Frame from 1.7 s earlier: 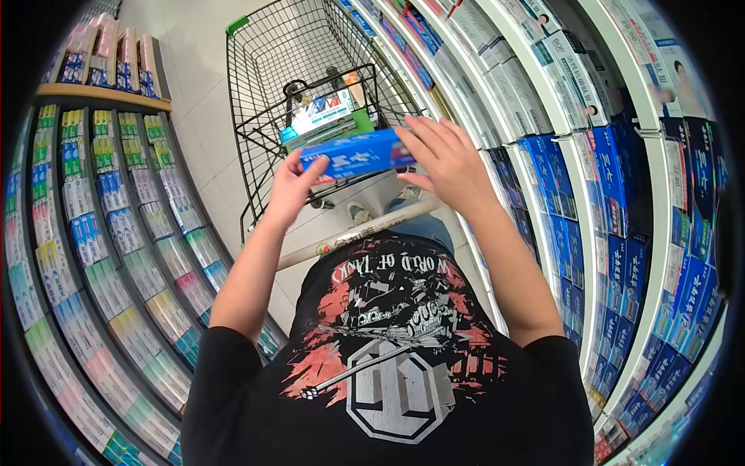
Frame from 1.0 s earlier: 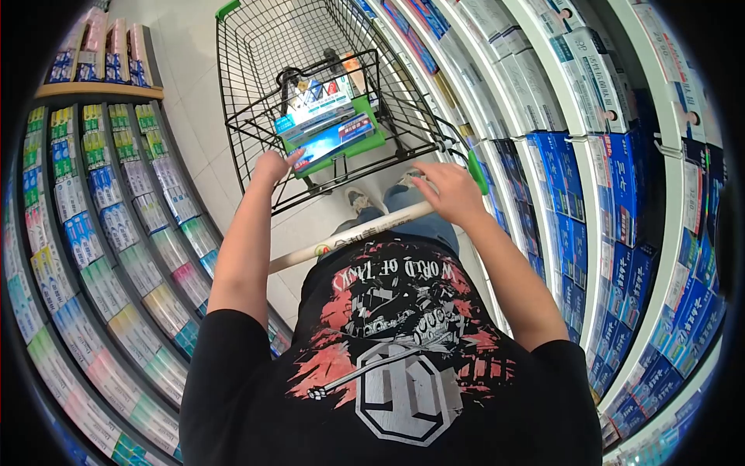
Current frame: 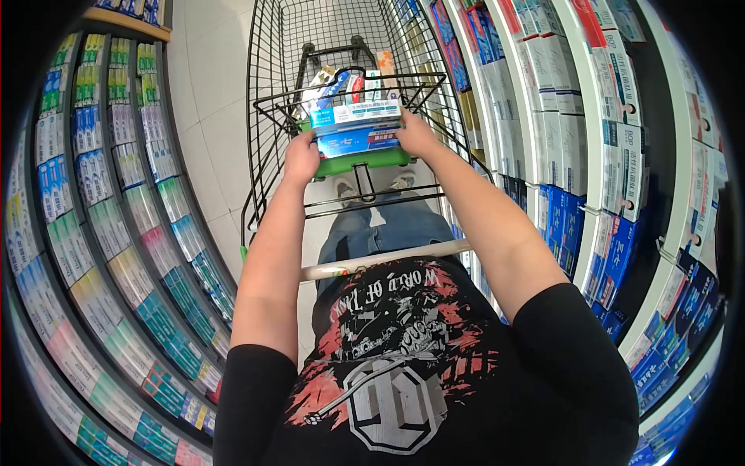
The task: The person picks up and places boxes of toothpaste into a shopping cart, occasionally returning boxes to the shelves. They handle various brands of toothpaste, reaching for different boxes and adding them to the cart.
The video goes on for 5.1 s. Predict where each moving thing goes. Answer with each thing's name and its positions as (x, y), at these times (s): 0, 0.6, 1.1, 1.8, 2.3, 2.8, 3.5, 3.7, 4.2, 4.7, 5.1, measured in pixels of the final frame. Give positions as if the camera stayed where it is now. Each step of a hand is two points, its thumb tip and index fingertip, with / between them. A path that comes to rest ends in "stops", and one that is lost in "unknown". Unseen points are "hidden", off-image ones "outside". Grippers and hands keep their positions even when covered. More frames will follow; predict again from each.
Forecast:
black wire shopping cart with green trim: (347, 99) (347, 99) (390, 107) (418, 173) (392, 202) (391, 224) (392, 226) (394, 222) (389, 229) (390, 273) (390, 273)
bright blue toothpaste box with red label: (359, 141) (359, 143) (320, 151) stops
dark blue Yunnan toothpaste box: hidden hidden (600, 334) (600, 334) (600, 334) (600, 334) (600, 334) (603, 335) (601, 322) (506, 347) (428, 355)
left hand: (310, 144)/(313, 133) (311, 140)/(307, 147) (323, 198)/(312, 201) (355, 240)/(334, 246) (352, 286)/(335, 287) (352, 307)/(335, 309) (355, 311)/(335, 307) (354, 309)/(335, 304) (355, 314)/(337, 310) (410, 357)/(404, 336) (395, 357)/(387, 335)
right hand: (398, 131)/(399, 110) (397, 141)/(399, 133) (439, 219)/(448, 204) (451, 256)/(456, 244) (493, 308)/(497, 303) (621, 242)/(641, 243) (586, 352)/(604, 356) (586, 357)/(606, 365) (586, 349)/(606, 356) (511, 374)/(535, 378) (455, 392)/(481, 387)

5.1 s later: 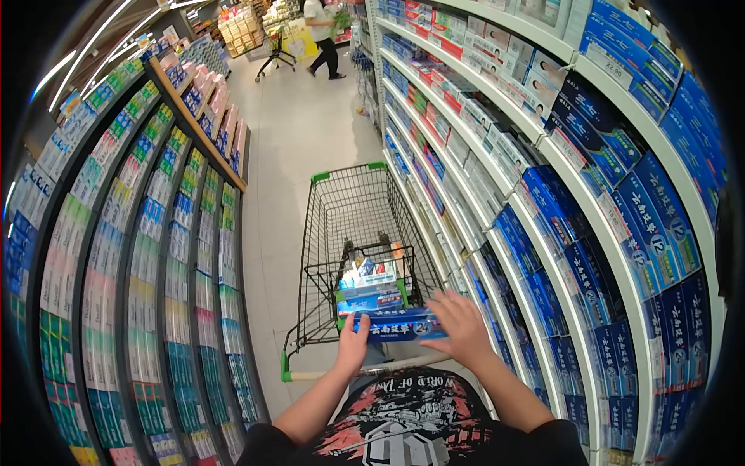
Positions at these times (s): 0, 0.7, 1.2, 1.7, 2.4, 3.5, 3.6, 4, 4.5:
black wire shopping cart with green trim: (361, 256) (361, 256) (370, 266) (366, 266) (366, 266) (382, 270) (381, 269) (373, 271) (373, 271)
dark blue Yunnan toothpaste box: (399, 324) (374, 305) (367, 300) (360, 305) (364, 303) (372, 300) stops
blue toothpaste box with silver edges: (618, 356) (618, 356) (618, 356) (618, 356) (618, 356) (605, 362) (582, 367) (448, 345) (398, 346)
left hand: (366, 315)/(364, 309) (339, 295)/(346, 305) (341, 294)/(340, 309) (332, 302)/(332, 313) (338, 301)/(321, 299) (399, 360)/(387, 365) (399, 354)/(395, 355) (416, 359)/(414, 322) (365, 360)/(365, 338)
right hand: (424, 339)/(434, 300) (429, 341)/(433, 320) (422, 345)/(434, 345) (389, 299)/(400, 296) (414, 293)/(419, 283) (603, 381)/(623, 364) (581, 377)/(602, 364) (466, 351)/(462, 328) (436, 349)/(429, 322)

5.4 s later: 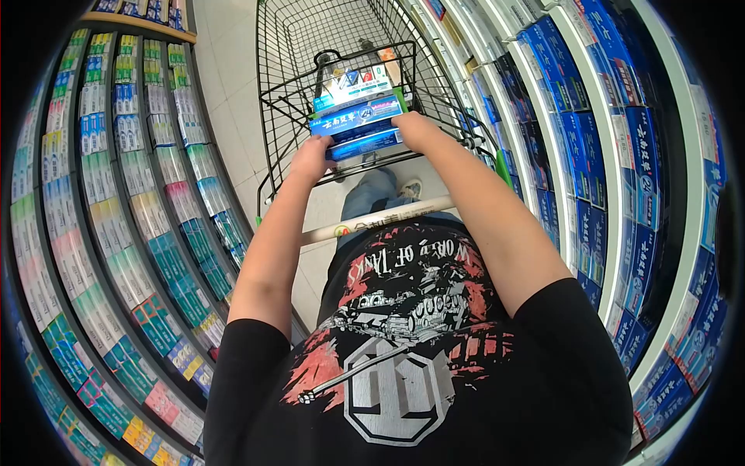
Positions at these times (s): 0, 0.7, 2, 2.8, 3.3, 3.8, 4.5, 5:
black wire shopping cart with green trim: (347, 82) (347, 82) (407, 89) (413, 124) (390, 198) (411, 256) (438, 280) (419, 305)
blue toothpaste box with silver edges: (363, 144) (363, 139) (440, 417) stops
blue Yunnan toothpaste box: hidden hidden (629, 344) (629, 344) (629, 344) (629, 344) (633, 333) (561, 336)
left hand: (333, 165)/(328, 147) (317, 124)/(318, 137) (346, 199)/(337, 184) (360, 223)/(348, 218) (370, 254)/(352, 255) (385, 310)/(367, 308) (390, 334)/(378, 337) (400, 347)/(386, 349)
right hand: (405, 132)/(398, 130) (392, 113)/(398, 120) (452, 178)/(456, 157) (462, 192)/(464, 176) (483, 239)/(496, 226) (589, 341)/(605, 344) (621, 348)/(636, 358) (560, 346)/(578, 353)

